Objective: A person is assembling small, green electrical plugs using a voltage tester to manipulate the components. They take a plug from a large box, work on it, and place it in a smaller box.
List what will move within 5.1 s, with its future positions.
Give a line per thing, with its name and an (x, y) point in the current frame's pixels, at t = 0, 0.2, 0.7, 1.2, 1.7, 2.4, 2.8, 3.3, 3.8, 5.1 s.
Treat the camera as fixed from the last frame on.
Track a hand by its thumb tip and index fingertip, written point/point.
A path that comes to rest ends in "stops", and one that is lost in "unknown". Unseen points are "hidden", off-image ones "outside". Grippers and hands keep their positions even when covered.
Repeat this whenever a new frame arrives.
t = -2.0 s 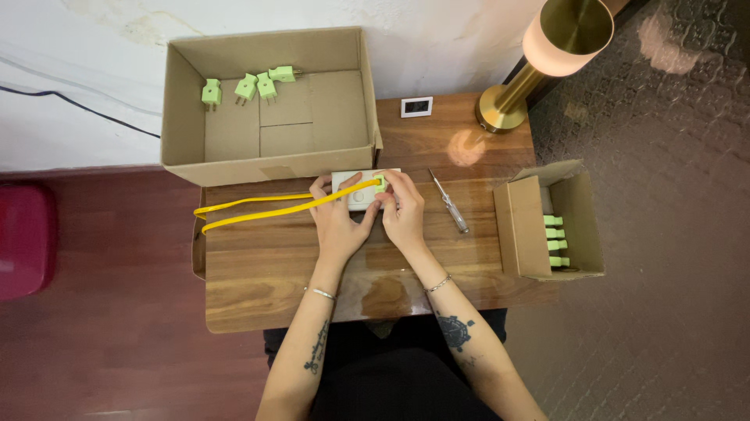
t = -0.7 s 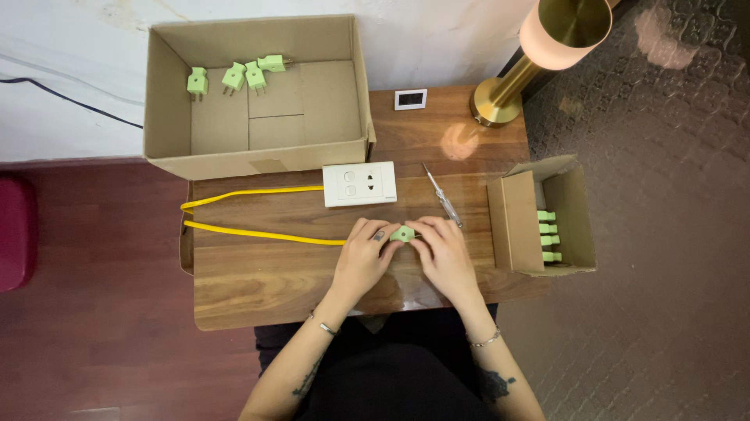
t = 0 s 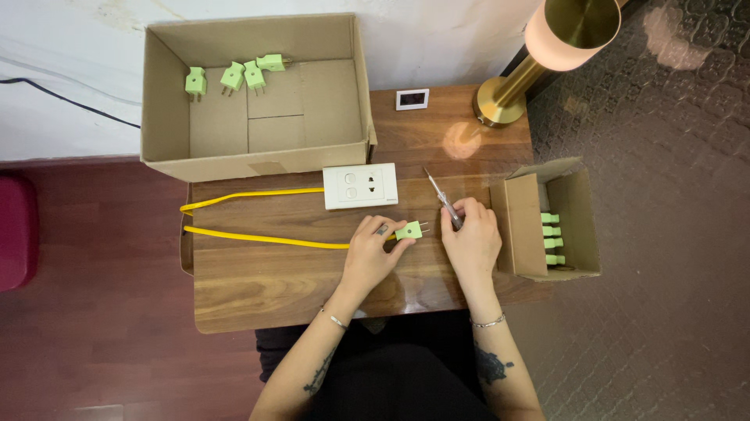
clear voltage tester screwdriver: (444, 200) (450, 207) (439, 223) (432, 218) (424, 221) stops
right hand: (444, 213)/(455, 213) (442, 211)/(455, 210) (428, 218)/(440, 217) (417, 215)/(430, 214) (412, 224)/(417, 220) (422, 222)/(402, 199) (412, 223)/(416, 219) (408, 233)/(414, 222) (420, 229)/(416, 197) (422, 224)/(407, 219)

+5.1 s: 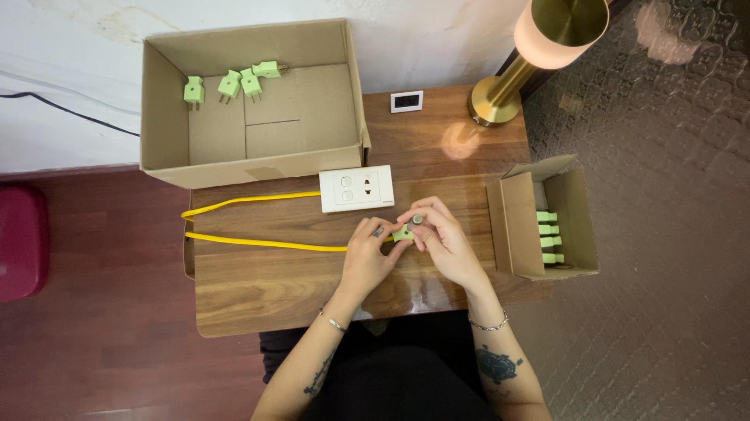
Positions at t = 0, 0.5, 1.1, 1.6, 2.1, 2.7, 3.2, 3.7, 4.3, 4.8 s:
right hand: (416, 224)/(402, 220) (405, 234)/(409, 216) (408, 230)/(402, 202) (402, 235)/(408, 225) (410, 231)/(407, 203) (418, 221)/(401, 218) (404, 232)/(408, 224) (409, 232)/(409, 205) (420, 222)/(403, 209) (413, 228)/(407, 223)

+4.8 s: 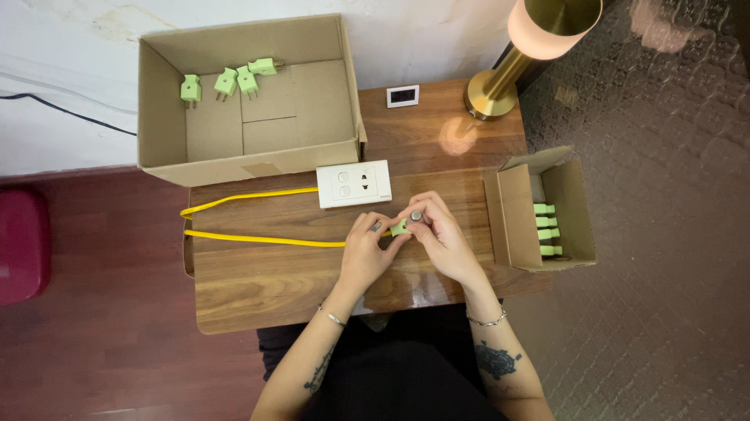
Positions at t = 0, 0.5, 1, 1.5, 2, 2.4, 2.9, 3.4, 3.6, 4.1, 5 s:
clear voltage tester screwdriver: (412, 219) (411, 216) (411, 221) (415, 215) (444, 189) stops
left hand: (407, 237)/(398, 224) (406, 236)/(399, 223) (405, 237)/(398, 224) (405, 237)/(400, 220) (406, 235)/(399, 220) (407, 235)/(400, 219) (403, 236)/(400, 218) (395, 254)/(395, 236) (395, 251)/(396, 231) (397, 250)/(402, 229) (384, 244)/(382, 243)
right hand: (410, 221)/(404, 216) (407, 226)/(402, 198) (402, 226)/(397, 217) (409, 220)/(403, 205) (445, 195)/(447, 189) (447, 209)/(444, 201) (435, 218)/(428, 213) (424, 228)/(419, 221) (408, 241)/(407, 227) (406, 247)/(405, 230) (405, 249)/(406, 230)

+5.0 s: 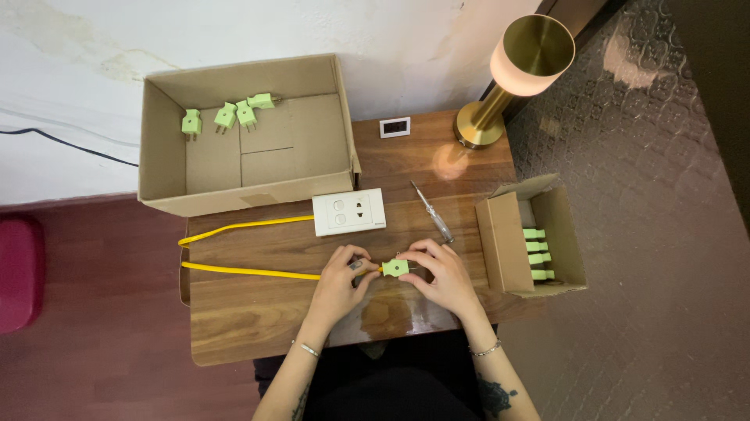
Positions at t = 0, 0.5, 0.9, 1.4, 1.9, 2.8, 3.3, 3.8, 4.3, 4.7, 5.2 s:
green plug cover: (396, 267) (408, 241) (407, 242) (406, 245) (405, 247) (409, 236) stops
metal plug pin: hidden (410, 264) (411, 262) (411, 262) (411, 262) (411, 263) (410, 262) (410, 263) (414, 249) stops
right hand: (399, 277)/(399, 258) (409, 254)/(416, 234) (410, 252)/(413, 236) (414, 250)/(406, 241) (409, 252)/(405, 247) (417, 246)/(412, 236) (415, 263)/(411, 261) (414, 263)/(413, 263) (423, 253)/(423, 253) (416, 264)/(415, 259) (412, 274)/(413, 271)

